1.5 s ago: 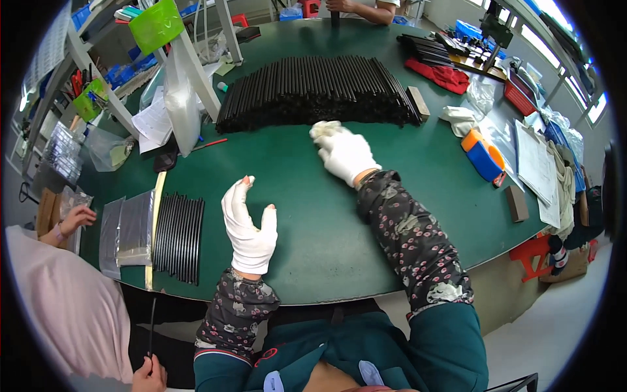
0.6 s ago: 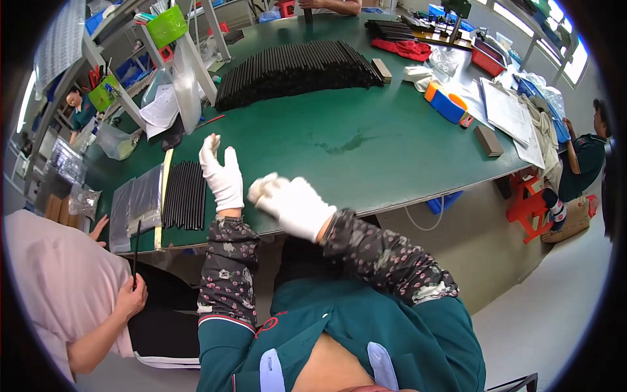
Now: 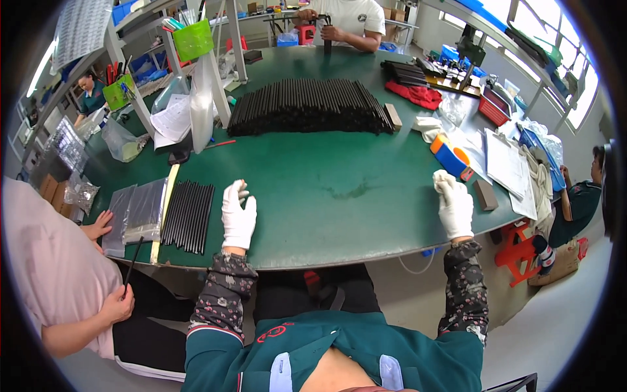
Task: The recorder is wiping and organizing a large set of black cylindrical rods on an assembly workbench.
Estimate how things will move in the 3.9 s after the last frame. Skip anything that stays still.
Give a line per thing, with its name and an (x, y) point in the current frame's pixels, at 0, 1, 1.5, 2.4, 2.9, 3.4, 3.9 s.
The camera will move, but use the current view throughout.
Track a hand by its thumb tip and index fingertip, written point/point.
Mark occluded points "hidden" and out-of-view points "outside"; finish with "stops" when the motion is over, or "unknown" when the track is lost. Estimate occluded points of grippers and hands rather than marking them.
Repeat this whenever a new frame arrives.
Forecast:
bunch of black rods: hidden hidden (311, 113) (335, 105) (325, 115) (324, 110) (321, 120)
left hand: (250, 200)/(240, 182) (276, 241)/(271, 220) (274, 238)/(270, 218) (286, 229)/(280, 207) (270, 232)/(266, 210) (274, 179)/(273, 161) (312, 115)/(318, 126)
right hand: (441, 197)/(440, 186) (302, 82)/(310, 73) (291, 95)/(302, 87) (318, 88)/(323, 82) (296, 97)/(307, 90) (333, 81)/(336, 87) (329, 118)/(321, 127)

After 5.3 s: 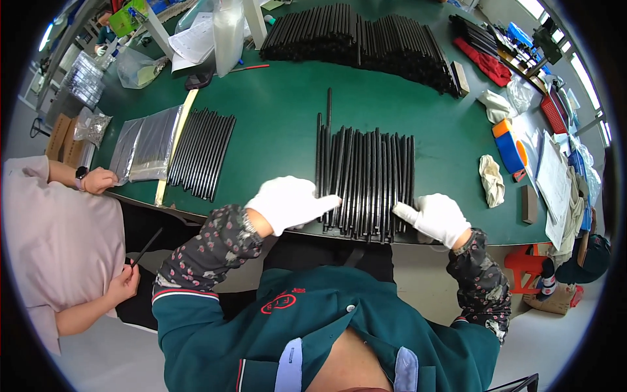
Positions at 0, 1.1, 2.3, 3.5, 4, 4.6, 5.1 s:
left hand: (333, 201)/(303, 208) (321, 101)/(303, 102) (390, 229)/(410, 194) (440, 234)/(458, 203) (415, 244)/(442, 210) (330, 226)/(355, 186) (281, 210)/(273, 152)
right hand: (396, 206)/(419, 223) (440, 184)/(451, 201) (424, 209)/(436, 175) (462, 213)/(468, 195) (469, 212)/(472, 195) (394, 241)/(401, 195) (309, 229)/(284, 188)

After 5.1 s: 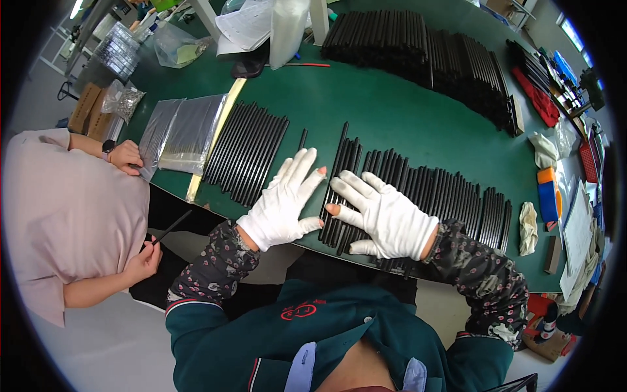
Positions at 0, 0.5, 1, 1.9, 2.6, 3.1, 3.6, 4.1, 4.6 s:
bunch of black rods: (411, 206) (410, 202) (403, 200) (388, 208) (393, 215) (402, 215) (401, 219) (413, 216) (419, 217)
left hand: (327, 230)/(326, 165) (331, 237)/(333, 164) (340, 252)/(351, 172) unknown
right hand: (350, 250)/(332, 204) (350, 254)/(330, 203) (353, 253)/(336, 208) (356, 132)/(333, 127) (401, 139)/(376, 132) (382, 269)/(369, 221) (392, 260)/(403, 206) (373, 261)/(385, 210) (480, 258)/(502, 224)

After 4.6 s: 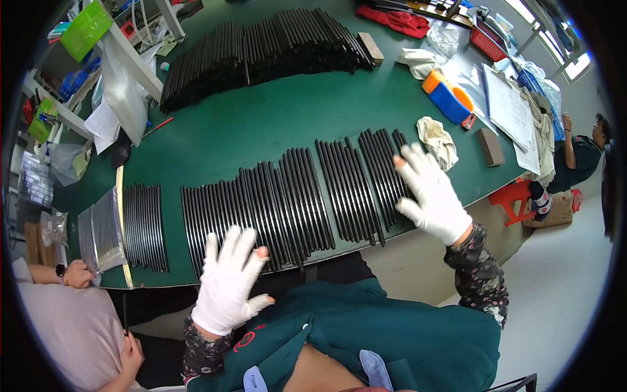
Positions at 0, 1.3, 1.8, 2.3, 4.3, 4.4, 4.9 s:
bunch of black rods: (299, 206) (293, 212) (290, 214) (274, 217) (295, 214) stops
left hand: (279, 299)/(264, 245) (388, 253)/(390, 215) (343, 272)/(348, 226) (341, 282)/(343, 233) (357, 261)/(361, 223) (358, 261)/(363, 221) (352, 260)/(355, 222)
right hand: (397, 203)/(401, 158) (369, 109)/(332, 128) (311, 112)/(281, 134) (262, 115)/(238, 137) (376, 146)/(361, 124) (378, 185)/(368, 145) (381, 123)/(360, 117)

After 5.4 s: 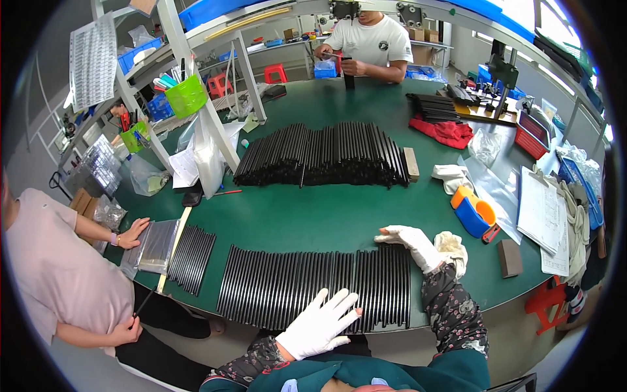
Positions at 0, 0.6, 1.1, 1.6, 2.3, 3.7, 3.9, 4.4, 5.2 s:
right hand: (400, 233)/(383, 232) (400, 236)/(383, 234) (397, 231)/(378, 228) (398, 235)/(377, 234) (395, 242)/(372, 241) (369, 241)/(347, 240) (369, 241)/(347, 239) (389, 241)/(374, 215) (444, 262)/(450, 240)

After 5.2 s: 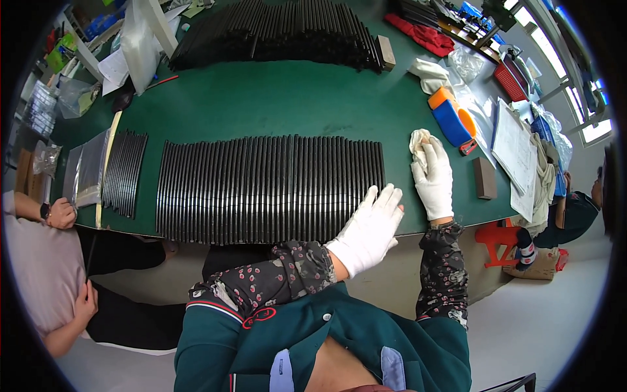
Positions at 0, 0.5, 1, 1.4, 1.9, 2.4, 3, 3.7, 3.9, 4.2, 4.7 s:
crumpled off-white wiping cloth: (419, 147) (355, 163) (347, 111) (298, 162) (312, 121) (298, 134) (252, 127) (237, 121) (221, 182) (218, 195) (234, 118)
bunch of black rods: (271, 189) (266, 194) (272, 194) (268, 196) (266, 197) (262, 193) (254, 194) (249, 189) (251, 194) (253, 193) (244, 187)
left hand: (391, 242)/(399, 207) (375, 258)/(394, 225) (381, 256)/(401, 228) (379, 259)/(400, 226) (386, 261)/(406, 225) (319, 273)/(337, 231) (319, 283)/(340, 239) (267, 263)/(277, 224) (270, 273)/(284, 231) (270, 277)/(287, 237) (272, 274)/(288, 231)
right hand: (415, 165)/(425, 142) (368, 169)/(366, 163) (349, 133)/(349, 124) (309, 159)/(311, 160) (319, 138)/(316, 121) (307, 155)/(300, 137) (260, 138)/(249, 131) (246, 140)/(240, 128) (240, 178)/(231, 178) (241, 182)/(225, 181) (241, 121)/(239, 109)

